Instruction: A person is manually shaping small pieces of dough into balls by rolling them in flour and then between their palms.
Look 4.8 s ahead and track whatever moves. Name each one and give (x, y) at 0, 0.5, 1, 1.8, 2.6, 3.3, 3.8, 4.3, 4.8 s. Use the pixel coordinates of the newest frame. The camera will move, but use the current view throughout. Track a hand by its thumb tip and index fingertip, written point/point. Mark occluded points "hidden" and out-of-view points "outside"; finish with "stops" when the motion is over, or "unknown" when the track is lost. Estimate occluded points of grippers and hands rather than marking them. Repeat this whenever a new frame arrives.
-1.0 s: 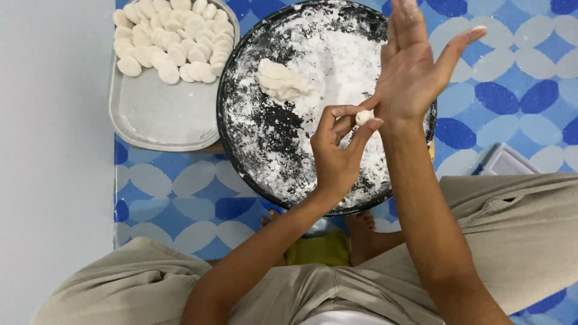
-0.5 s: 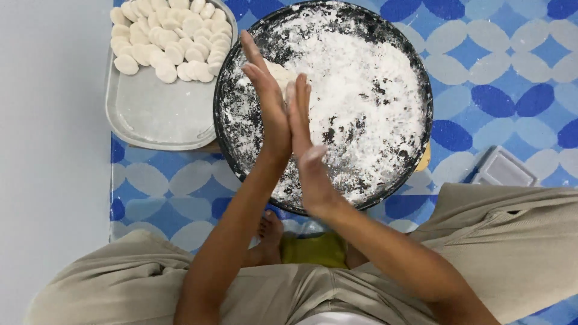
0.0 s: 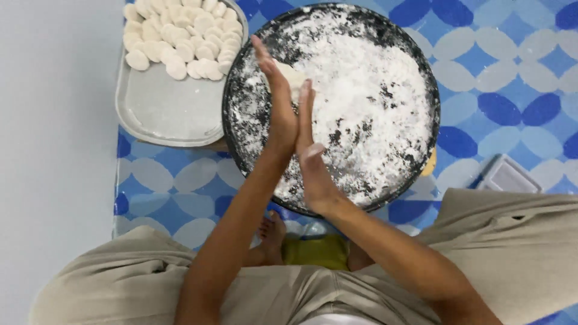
small white dough piece: (369, 120) (368, 120) hidden hidden (296, 109) (341, 108) (352, 113) (350, 105) (347, 98)
left hand: (270, 73)/(258, 38) (374, 126)/(374, 106) (298, 63)/(276, 45) (356, 110)/(348, 70) (280, 83)/(264, 50) (342, 114)/(346, 80) (357, 122)/(320, 66) (326, 93)/(295, 48) (360, 108)/(364, 91)
right hand: (324, 139)/(309, 79) (439, 61)/(387, 23) (345, 127)/(318, 81) (433, 67)/(375, 29) (331, 116)/(312, 69) (437, 65)/(375, 14) (396, 89)/(350, 51) (366, 99)/(323, 70) (472, 60)/(392, 13)

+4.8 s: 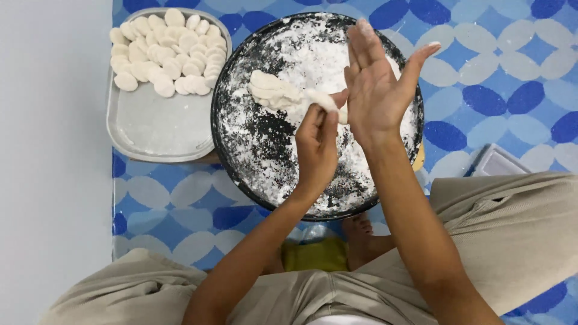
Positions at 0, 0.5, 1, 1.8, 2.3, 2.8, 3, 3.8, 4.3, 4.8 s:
small white dough piece: (325, 102) (281, 104) (365, 106) (313, 104) (342, 97) (342, 105) (342, 109) hidden hidden (347, 124)
left hand: (338, 111)/(341, 94) (259, 87)/(236, 49) (364, 128)/(357, 102) (288, 111)/(276, 71) (311, 137)/(299, 88) (345, 137)/(320, 68) (346, 124)/(343, 83) (266, 92)/(269, 58) (260, 93)/(257, 59) (351, 128)/(353, 114)
right hand: (435, 58)/(361, 18) (308, 138)/(296, 81) (423, 57)/(360, 30) (326, 90)/(317, 53) (363, 83)/(329, 47) (365, 72)/(330, 36) (373, 79)/(337, 35) (293, 91)/(294, 70) (323, 127)/(303, 76) (413, 69)/(360, 24)

